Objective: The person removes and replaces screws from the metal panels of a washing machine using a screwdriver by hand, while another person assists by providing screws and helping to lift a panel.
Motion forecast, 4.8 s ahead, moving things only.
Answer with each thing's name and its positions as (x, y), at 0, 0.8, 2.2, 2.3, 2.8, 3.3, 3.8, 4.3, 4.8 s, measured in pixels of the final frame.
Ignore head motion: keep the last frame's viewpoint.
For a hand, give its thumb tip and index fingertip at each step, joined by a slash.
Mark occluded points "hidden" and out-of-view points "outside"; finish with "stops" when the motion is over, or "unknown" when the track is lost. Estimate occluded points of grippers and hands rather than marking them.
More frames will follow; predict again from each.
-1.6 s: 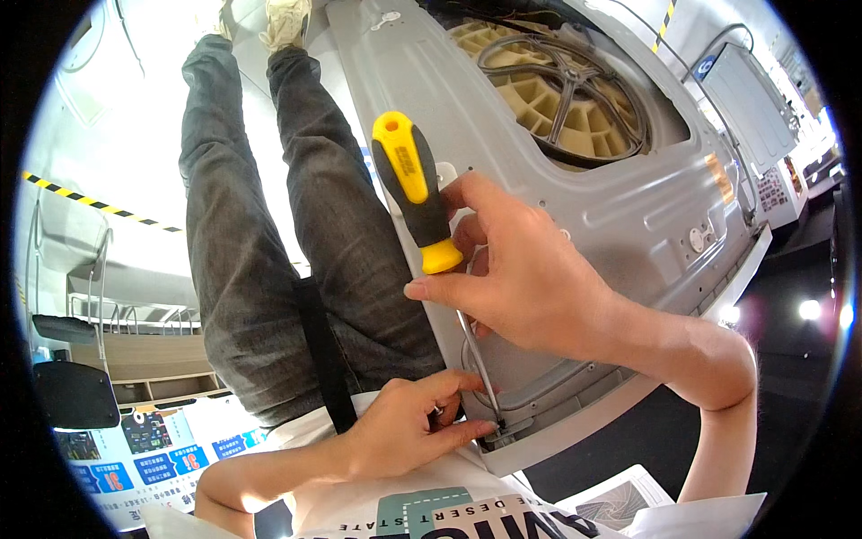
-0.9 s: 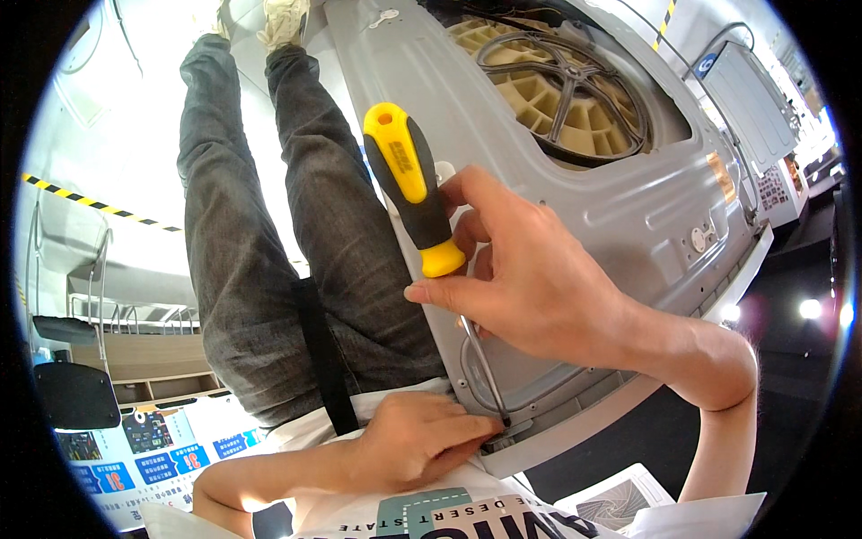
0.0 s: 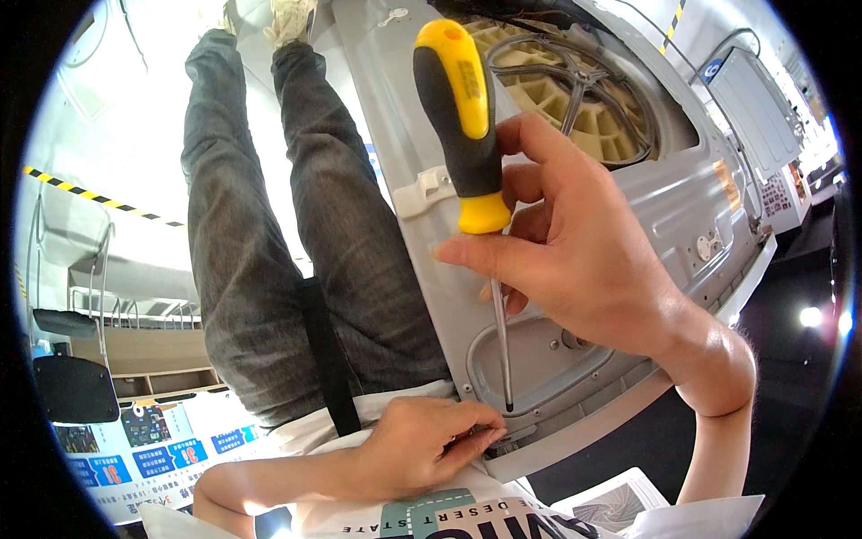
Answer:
yellow and black screwdriver: (482, 213) (477, 229) (463, 238) (464, 239) (449, 237) (453, 219) (542, 103) (801, 176) hidden
left hand: (491, 439)/(491, 428) (481, 451)/(489, 436) (464, 451)/(485, 436) (463, 450)/(484, 435) (458, 447)/(471, 435) (456, 438)/(486, 421) (473, 400)/(472, 385) (508, 8)/(435, 51) unknown
right hand: (459, 250)/(481, 167) (451, 258)/(479, 175) (443, 273)/(470, 221) (447, 273)/(468, 223) (440, 277)/(471, 210) (449, 256)/(470, 195) (520, 146)/(547, 90) unknown

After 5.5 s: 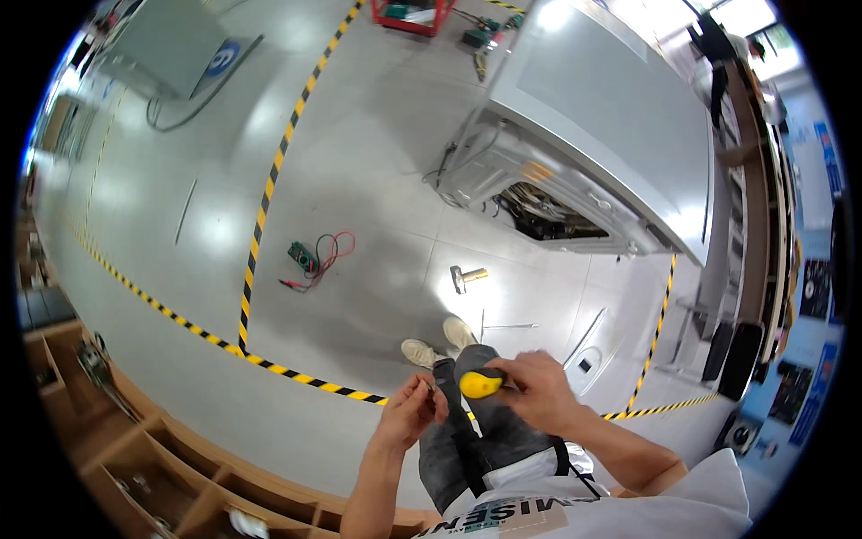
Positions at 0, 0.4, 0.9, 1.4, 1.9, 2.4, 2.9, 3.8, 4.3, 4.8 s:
yellow and black screwdriver: (498, 383) (509, 386) (540, 356) (559, 344) (572, 306) (577, 282) (585, 282) (589, 285) (589, 286) (608, 280)
small silver screw: hidden (434, 270) (541, 274) (610, 275) (630, 264) (636, 267) (646, 279) (652, 275) (651, 273) (671, 261)
left hand: (419, 382)/(432, 385) (427, 266)/(433, 277) (563, 235)/(571, 247) (607, 273)/(612, 284) (627, 262)/(629, 269) (633, 265)/(634, 268) (642, 274)/(643, 284) (648, 270)/(650, 279) (648, 265)/(650, 277) (661, 289)/(674, 294)
right hand: (497, 390)/(494, 365) (527, 395)/(507, 380) (530, 364)/(557, 336) (551, 342)/(571, 328) (563, 302)/(587, 294) (571, 276)/(594, 278) (580, 274)/(602, 278) (584, 278)/(602, 281) (584, 279)/(603, 282) (603, 274)/(622, 279)

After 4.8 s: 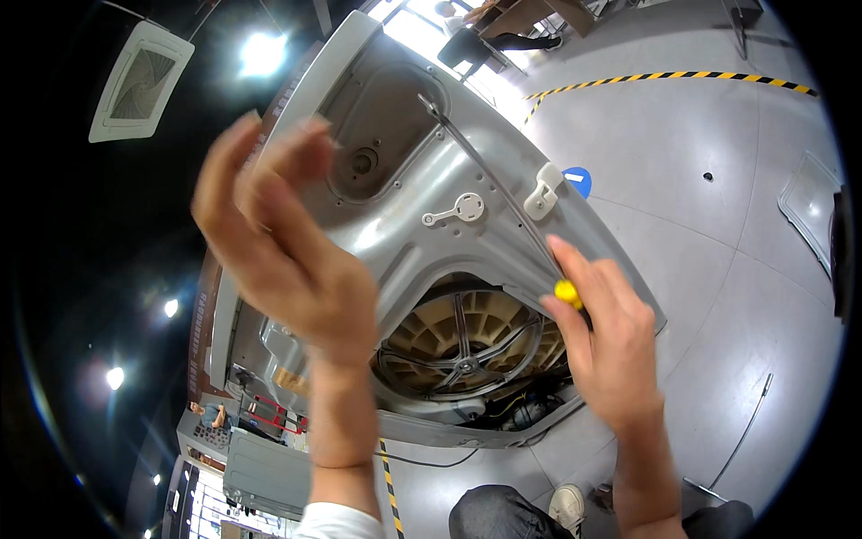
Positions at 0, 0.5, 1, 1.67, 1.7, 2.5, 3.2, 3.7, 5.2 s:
yellow and black screwdriver: (567, 291) (536, 205) (524, 177) (523, 184) (525, 184) (526, 180) (528, 173) (516, 170) (514, 173)
small silver screw: (427, 104) (399, 70) (403, 63) (409, 53) (411, 52) (407, 45) (437, 55) (420, 55) (410, 50)
left hand: (272, 174)/(247, 124) (315, 36)/(347, 18) (306, 41)/(333, 23) (328, 30)/(355, 5) (330, 28)/(358, 2) (339, 15)/(369, 5) (341, 13)/(369, 2) (333, 22)/(360, 10) (341, 19)/(358, 8)
right hand: (555, 302)/(561, 242) (530, 213)/(525, 170) (517, 185)/(513, 149) (522, 195)/(508, 138) (524, 195)/(511, 137) (528, 187)/(516, 137) (513, 184)/(505, 120) (506, 181)/(496, 123) (510, 188)/(497, 132)

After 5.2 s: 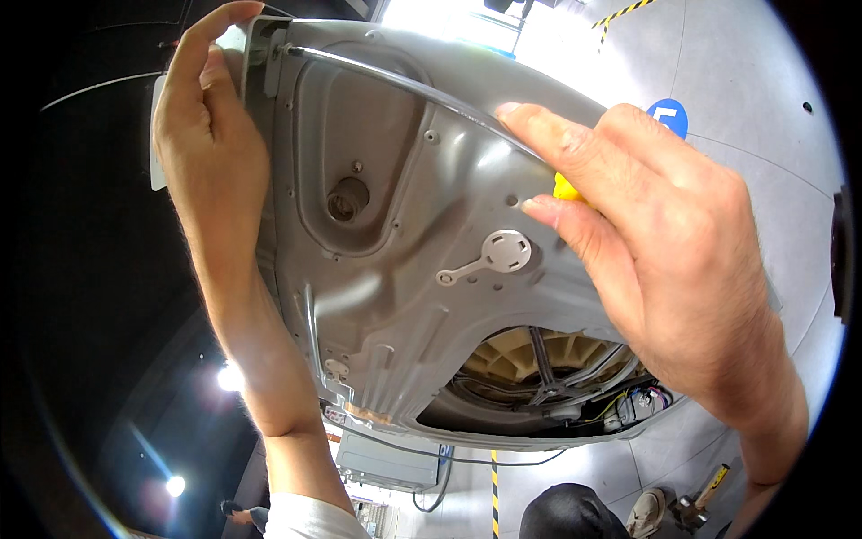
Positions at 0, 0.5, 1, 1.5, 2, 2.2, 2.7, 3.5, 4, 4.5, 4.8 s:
yellow and black screwdriver: (566, 187) (567, 189) (565, 187) (570, 185) (564, 189) (565, 188) (562, 187) (593, 132) (586, 141) (591, 127) (593, 114)
small silver screw: (285, 49) (289, 51) (285, 52) (285, 47) (280, 50) (278, 50) (280, 51) (295, 56) (302, 59) (326, 54) (326, 54)
left hand: (220, 52)/(249, 18) (220, 52)/(249, 17) (221, 50)/(252, 15) (222, 44)/(254, 5) (215, 44)/(244, 3) (220, 52)/(248, 14) (225, 50)/(254, 11) (147, 111)/(137, 73) (365, 64)/(409, 71) (358, 51)/(401, 54) (351, 50)/(394, 53)
right hand: (565, 209)/(512, 116) (564, 208)/(505, 113) (558, 203)/(507, 105) (545, 212)/(465, 99) (560, 209)/(507, 105) (554, 201)/(505, 100) (560, 208)/(507, 113) (569, 138)/(577, 125) (559, 148)/(566, 122) (624, 177)/(639, 117) (666, 162)/(660, 137)

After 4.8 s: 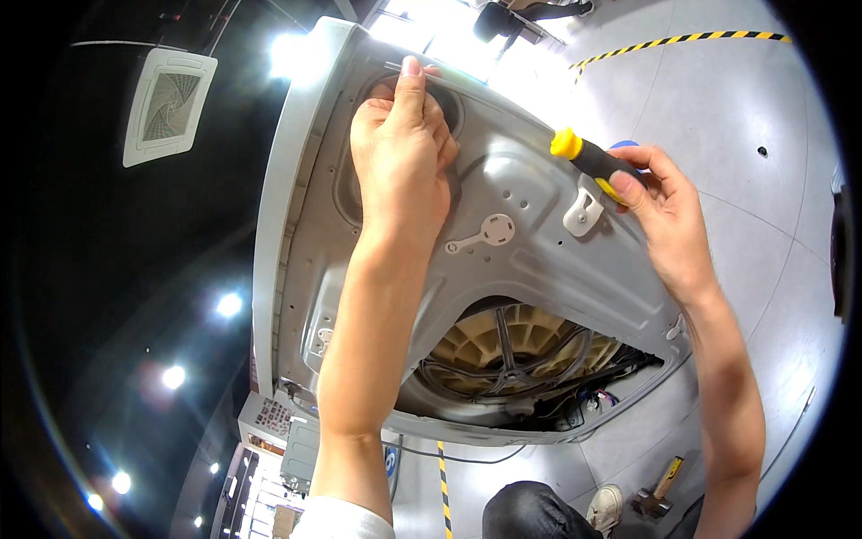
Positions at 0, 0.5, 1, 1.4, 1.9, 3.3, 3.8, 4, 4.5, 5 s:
yellow and black screwdriver: (566, 144) (569, 150) (573, 147) (569, 149) (564, 158) (574, 149) (570, 157) (572, 160) (735, 190) (753, 344)
small silver screw: (391, 65) (371, 65) hidden hidden hidden hidden hidden hidden hidden (580, 356)
small silver screw: hidden hidden hidden hidden hidden hidden hidden hidden (550, 350) (606, 379)
left hand: (411, 68)/(439, 78) (261, 38)/(287, 45) (317, 35)/(328, 53) (357, 72)/(341, 60) (369, 73)/(329, 59) unknown
right hand: (613, 179)/(611, 164) (635, 157)/(613, 167) (630, 175)/(624, 170) (626, 194)/(618, 178) (609, 208)/(610, 186) (655, 163)/(623, 174) (627, 182)/(604, 185) (630, 184)/(605, 185) (776, 195)/(742, 190) (782, 343)/(769, 337)

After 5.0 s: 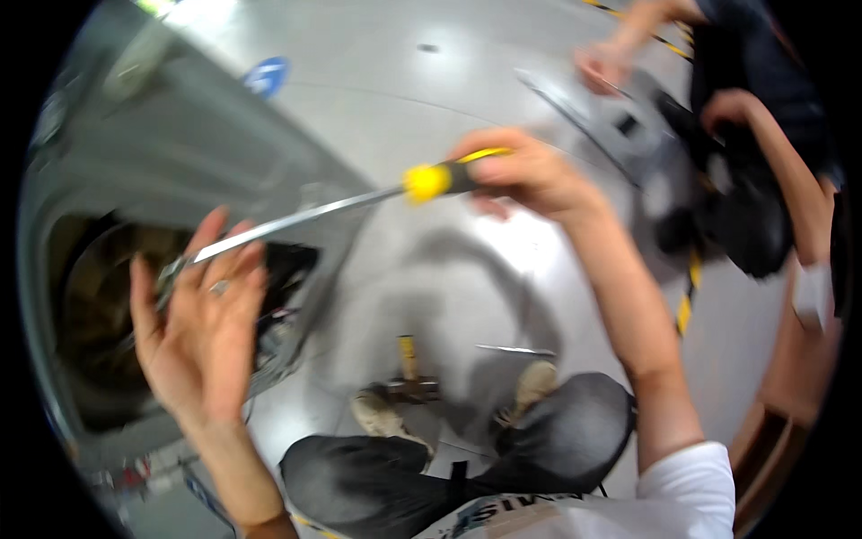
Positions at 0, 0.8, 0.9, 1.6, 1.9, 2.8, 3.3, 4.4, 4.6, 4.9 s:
yellow and black screwdriver: (426, 182) (495, 310) (498, 310) (558, 304) (561, 305) (576, 337) (586, 329) (159, 379) (178, 446) (180, 450)
small silver screw: (171, 271) (377, 285) (374, 282) (355, 262) (365, 263) (515, 244) hidden hidden hidden hidden
small silver screw: (218, 287) hidden hidden (354, 276) (360, 270) (502, 248) hidden hidden hidden hidden
small silver screw: hidden (622, 88) (622, 88) (622, 88) (622, 88) (622, 88) (575, 135) hidden hidden hidden
left hand: (137, 259)/(221, 215) (367, 267)/(383, 261) (372, 265)/(386, 260) (343, 243)/(379, 238) (327, 230)/(391, 240) (499, 210)/(498, 227) (567, 150)/(559, 132) unknown
right hand: (474, 170)/(450, 172) (523, 315)/(516, 309) (525, 319)/(520, 310) (572, 332)/(584, 300) (575, 336)/(587, 304) (582, 357)/(590, 346) (594, 350)/(602, 339) (179, 439)/(165, 327) (200, 476)/(183, 419) (199, 476)/(186, 430)

